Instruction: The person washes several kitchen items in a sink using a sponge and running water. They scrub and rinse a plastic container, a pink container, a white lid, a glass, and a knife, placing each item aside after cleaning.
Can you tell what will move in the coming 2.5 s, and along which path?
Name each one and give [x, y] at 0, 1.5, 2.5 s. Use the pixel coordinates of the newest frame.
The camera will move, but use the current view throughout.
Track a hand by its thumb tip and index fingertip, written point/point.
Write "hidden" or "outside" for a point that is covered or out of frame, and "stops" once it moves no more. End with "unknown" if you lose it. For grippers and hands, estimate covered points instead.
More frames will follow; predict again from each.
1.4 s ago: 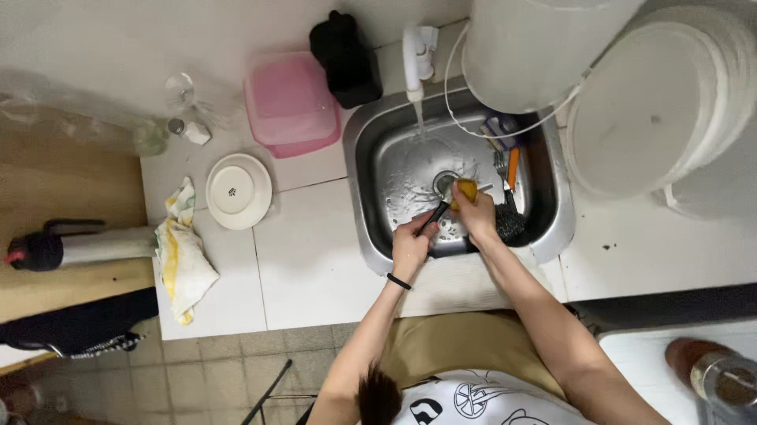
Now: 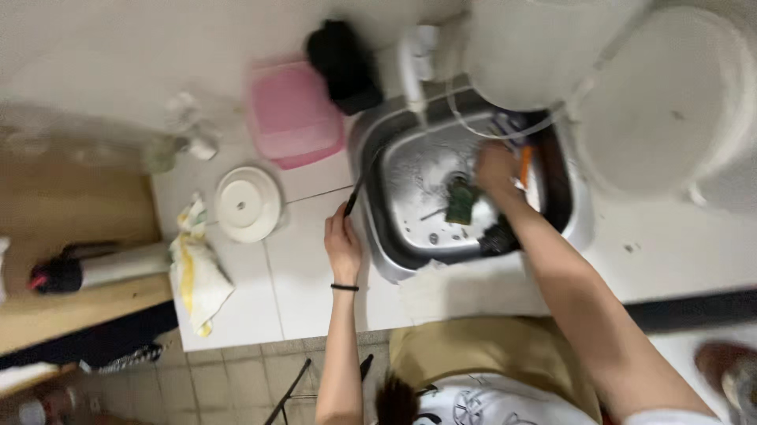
black-handled knife: [358, 189] [302, 193] [302, 193]
purple scrub brush: [509, 128] hidden [340, 80]
left hand: [345, 222]/[345, 207] [333, 221]/[333, 213] [339, 84]/[325, 61]
right hand: [481, 158]/[487, 159] [491, 138]/[495, 136] [502, 201]/[495, 196]

